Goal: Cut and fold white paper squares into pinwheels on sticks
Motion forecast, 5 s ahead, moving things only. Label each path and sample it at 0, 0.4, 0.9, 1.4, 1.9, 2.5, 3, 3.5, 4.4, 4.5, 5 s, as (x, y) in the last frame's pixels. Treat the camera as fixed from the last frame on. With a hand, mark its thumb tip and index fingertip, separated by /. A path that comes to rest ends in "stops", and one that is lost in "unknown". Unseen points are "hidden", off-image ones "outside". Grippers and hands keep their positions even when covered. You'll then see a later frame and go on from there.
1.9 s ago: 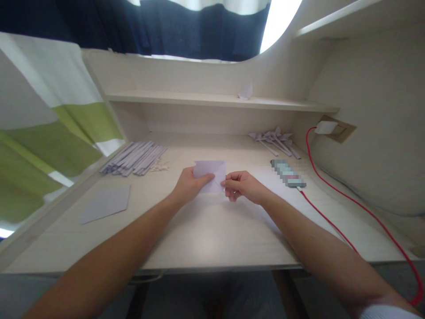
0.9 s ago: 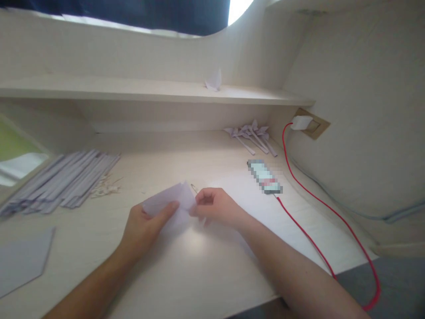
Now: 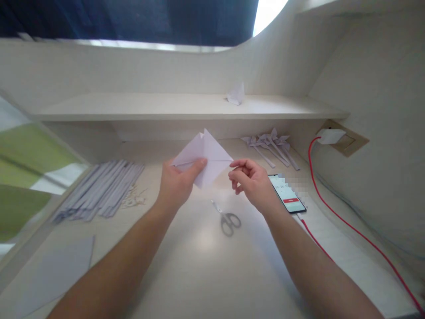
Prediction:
white paper square with diagonal cuts: (204, 159) (190, 144) (183, 143) (186, 145) (186, 145) (183, 144) (184, 144) (184, 144) (211, 171) (210, 172) (208, 165)
left hand: (206, 162)/(202, 160) (192, 145)/(191, 147) (185, 144)/(183, 147) (188, 146)/(187, 150) (187, 146)/(186, 149) (186, 146)/(184, 148) (186, 146)/(186, 147) (186, 146)/(186, 147) (212, 174)/(212, 171) (212, 174)/(212, 170) (206, 160)/(208, 163)
right hand: (226, 176)/(227, 169) (195, 165)/(198, 168) (189, 163)/(190, 164) (190, 166)/(191, 168) (190, 166)/(191, 167) (189, 165)/(194, 168) (194, 172)/(194, 169) (187, 170)/(190, 170) (214, 149)/(216, 147) (214, 148)/(216, 146) (218, 148)/(221, 144)

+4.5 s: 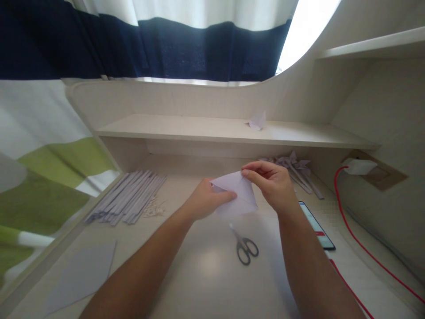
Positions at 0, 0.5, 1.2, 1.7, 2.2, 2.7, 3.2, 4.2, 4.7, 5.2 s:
white paper square with diagonal cuts: (236, 194) (234, 187) (235, 202) (236, 203) (236, 203) (235, 202) (234, 198) (219, 177) (137, 161) (129, 159)
left hand: (237, 196)/(236, 192) (233, 183)/(233, 185) (234, 183)/(231, 190) (233, 184)/(230, 191) (234, 185)/(231, 192) (234, 186)/(231, 192) (234, 199)/(231, 200) (219, 174)/(216, 175) (138, 161)/(137, 162) (125, 159)/(129, 159)
right hand: (242, 172)/(243, 170) (244, 172)/(247, 168) (236, 186)/(233, 173) (236, 185)/(234, 177) (235, 184)/(234, 181) (235, 179)/(237, 182) (236, 176)/(238, 175) (240, 172)/(240, 174) (164, 203)/(165, 200) (166, 206)/(168, 199)

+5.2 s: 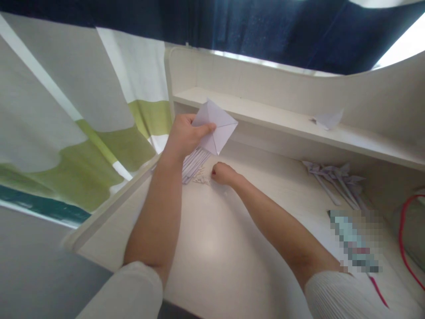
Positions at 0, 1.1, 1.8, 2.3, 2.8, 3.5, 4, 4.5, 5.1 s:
white paper square with diagonal cuts: (215, 126) (295, 155) (309, 174) (315, 179) (316, 177) (309, 178) (306, 180) (311, 169) (317, 179)
small wooden toothpick: hidden (355, 166) (380, 175) (381, 186) (368, 186) (339, 179) (360, 181) (354, 171) hidden
left hand: (216, 125)/(212, 126) (301, 153)/(286, 152) (307, 171)/(297, 169) (314, 176)/(302, 174) (319, 175)/(304, 171) (311, 175)/(305, 172) (313, 175)/(297, 179) (313, 167)/(302, 164) (326, 179)/(319, 175)
right hand: (209, 178)/(211, 172) (360, 170)/(360, 167) (393, 184)/(380, 173) (385, 189)/(386, 184) (372, 189)/(371, 184) (347, 184)/(347, 179) (362, 185)/(371, 180) (362, 176)/(365, 175) (351, 170)/(349, 170)

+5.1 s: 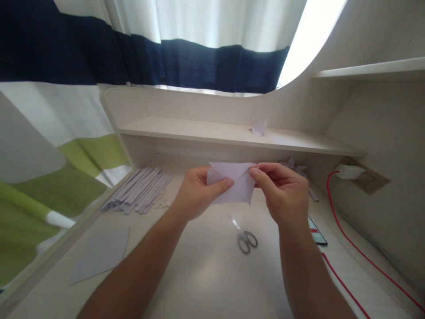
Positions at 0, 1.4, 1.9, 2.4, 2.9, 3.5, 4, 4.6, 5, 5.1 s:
white paper square with diagonal cuts: (232, 182) (234, 206) (234, 207) (233, 208) (231, 202) (230, 213) (229, 214) (228, 213) (228, 203) (227, 204)
small wooden toothpick: hidden hidden hidden hidden (237, 175) (238, 183) (236, 186) (234, 186) (232, 181) (232, 180)
left hand: (235, 181)/(233, 178) (231, 187)/(233, 189) (232, 187)/(232, 190) (233, 188)/(232, 190) (229, 184)/(226, 184) (231, 188)/(228, 189) (231, 189)/(227, 191) (231, 189)/(226, 189) (230, 182)/(226, 183) (230, 182)/(227, 183)
right hand: (250, 170)/(251, 169) (236, 186)/(238, 191) (235, 187)/(237, 190) (236, 186)/(238, 189) (247, 180)/(241, 178) (243, 185)/(241, 185) (244, 186)/(242, 186) (244, 186)/(239, 187) (242, 182)/(237, 184) (242, 181)/(237, 183)

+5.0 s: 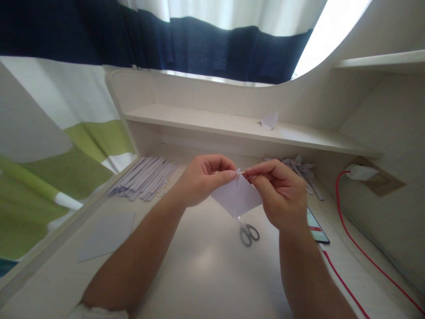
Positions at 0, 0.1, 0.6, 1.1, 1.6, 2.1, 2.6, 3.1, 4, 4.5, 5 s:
white paper square with diagonal cuts: (237, 195) (236, 196) (235, 200) (232, 198) (232, 195) (223, 197) (246, 171) (250, 163) (240, 163) (235, 171) (233, 180)
small wooden toothpick: (242, 173) (242, 172) (243, 169) (240, 167) (247, 161) (255, 156) (261, 151) (270, 146) (264, 155) hidden hidden
left hand: (241, 174)/(236, 175) (241, 174)/(236, 175) (244, 175)/(233, 171) (235, 171)/(232, 172) (234, 171)/(235, 172) (238, 172)/(239, 173) (229, 157)/(223, 149) (234, 167)/(229, 167) (227, 157)/(226, 158) (228, 159)/(230, 159) (228, 162)/(237, 159)
right hand: (253, 175)/(247, 176) (252, 174)/(248, 175) (249, 173)/(249, 172) (242, 171)/(243, 170) (236, 172)/(237, 171) (238, 174)/(241, 173) (265, 157)/(269, 155) (273, 154)/(278, 153) (265, 160)/(270, 158) (258, 164)/(263, 162) (250, 176)/(257, 171)

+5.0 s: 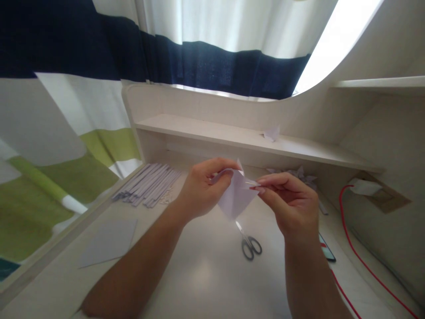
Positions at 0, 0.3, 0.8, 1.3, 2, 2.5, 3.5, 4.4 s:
white paper square with diagonal cuts: (237, 191) (239, 196) (239, 203) (238, 199) (237, 199) (237, 200) (236, 213) (231, 217)
left hand: (233, 173)/(241, 170) (238, 175)/(241, 174) (239, 181)/(249, 182) (241, 184)/(249, 183) (242, 185)/(248, 187) (243, 186)/(249, 188) (243, 190)/(244, 191) (246, 196)/(238, 184)
right hand: (254, 187)/(261, 183) (260, 186)/(265, 182) (262, 191)/(265, 186) (261, 196)/(261, 190) (259, 197)/(259, 190) (259, 197)/(257, 190) (253, 195)/(255, 192) (250, 204)/(248, 197)

